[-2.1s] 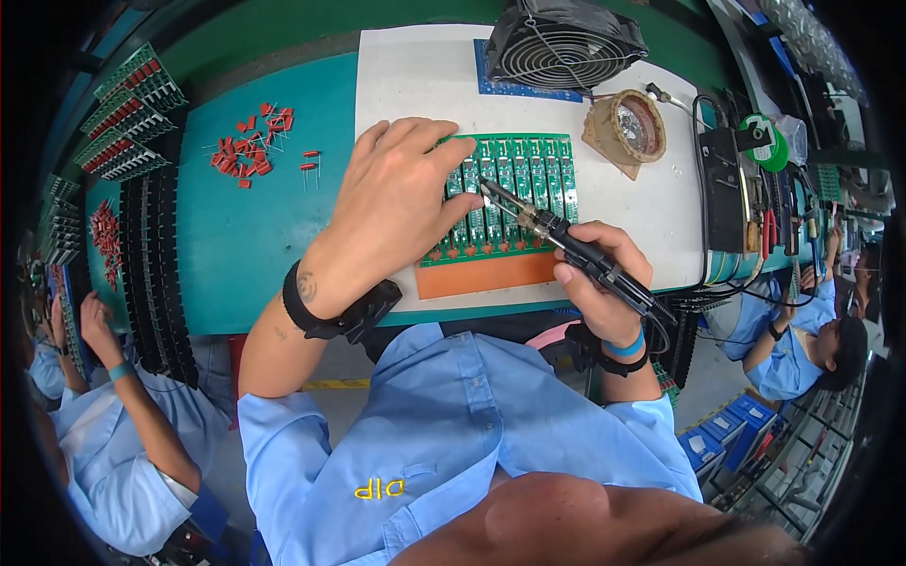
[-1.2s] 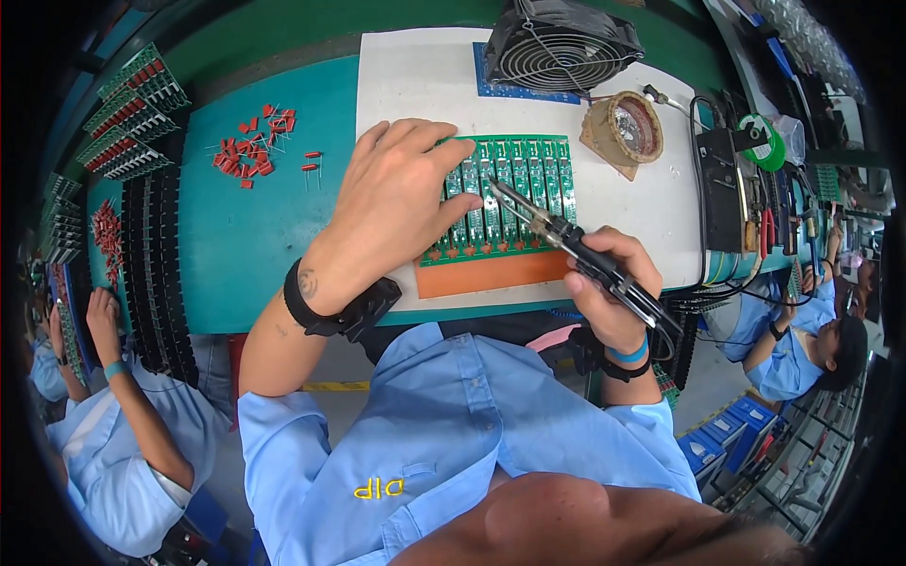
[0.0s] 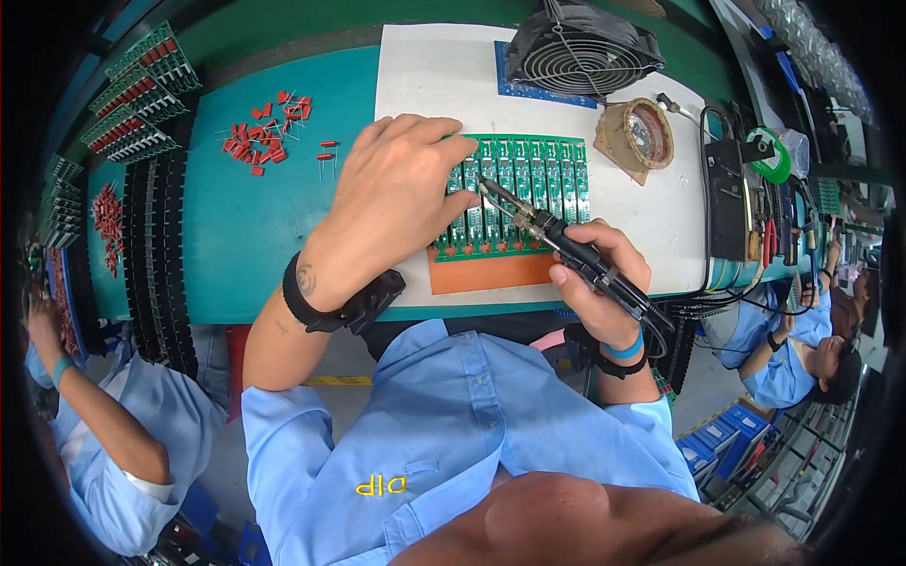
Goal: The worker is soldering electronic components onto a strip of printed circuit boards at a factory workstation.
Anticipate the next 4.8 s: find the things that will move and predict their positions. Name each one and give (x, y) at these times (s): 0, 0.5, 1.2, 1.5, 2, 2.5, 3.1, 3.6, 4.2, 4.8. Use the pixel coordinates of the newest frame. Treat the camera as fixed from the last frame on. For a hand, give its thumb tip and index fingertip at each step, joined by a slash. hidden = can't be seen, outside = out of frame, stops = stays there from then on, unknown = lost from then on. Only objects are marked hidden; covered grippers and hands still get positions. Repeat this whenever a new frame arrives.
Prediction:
black soldering iron: (566, 245) (576, 249) (553, 246) (553, 245) (661, 242) (555, 259) (542, 245) (553, 245) (660, 228) (649, 232)
green circuit board panel on orange backing plate: (510, 208) (510, 208) (510, 208) (510, 208) (510, 208) (507, 208) (508, 207) (508, 207) (508, 207) (491, 196)
right hand: (550, 271)/(567, 233) (558, 275)/(577, 235) (537, 272)/(555, 231) (536, 271)/(554, 231) (618, 258)/(647, 225) (541, 288)/(559, 245) (526, 268)/(539, 227) (535, 270)/(551, 229) (633, 230)/(668, 207) (619, 238)/(652, 211)

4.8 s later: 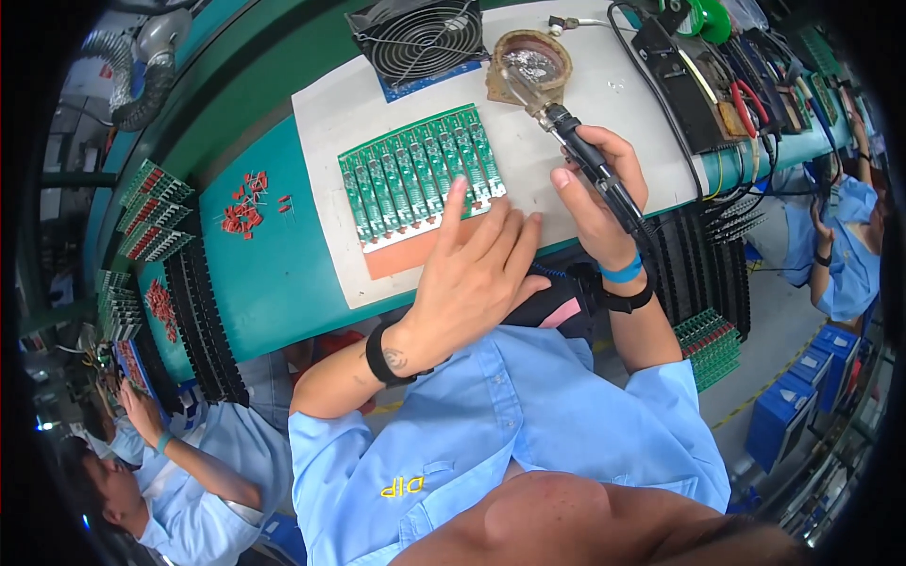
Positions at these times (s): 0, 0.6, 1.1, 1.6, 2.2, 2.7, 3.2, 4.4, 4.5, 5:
black soldering iron: (582, 153) (592, 210) (587, 209) (619, 194) (605, 161) (605, 161) (604, 162) (526, 267) (526, 267) (534, 255)
green circuit board panel on orange backing plate: (423, 187) (413, 191) (415, 188) (417, 186) (422, 177) (403, 179) (389, 183) (398, 179) stops
left hand: (538, 284)/(530, 221) (465, 185)/(475, 133) unknown
right hand: (551, 173)/(576, 130) (578, 233)/(581, 195) (574, 229)/(574, 189) (594, 213)/(602, 173) (560, 162)/(584, 114) (568, 168)/(587, 123) (600, 179)/(601, 145) (522, 295)/(514, 256) (522, 295)/(513, 256) (526, 286)/(522, 244)

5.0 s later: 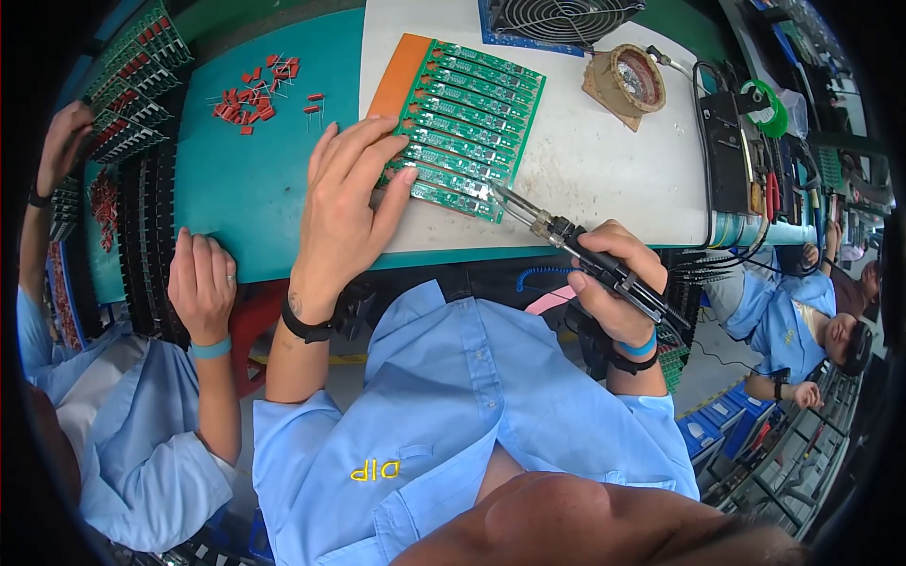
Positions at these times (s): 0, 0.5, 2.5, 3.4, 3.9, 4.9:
black soldering iron: (587, 252) (580, 248) (600, 230) (616, 216) (610, 207) (602, 198)
right hand: (569, 278)/(581, 239) (565, 271)/(575, 234) (580, 252)/(595, 213) (597, 229)/(611, 192) (596, 220)/(613, 179) (582, 216)/(595, 178)

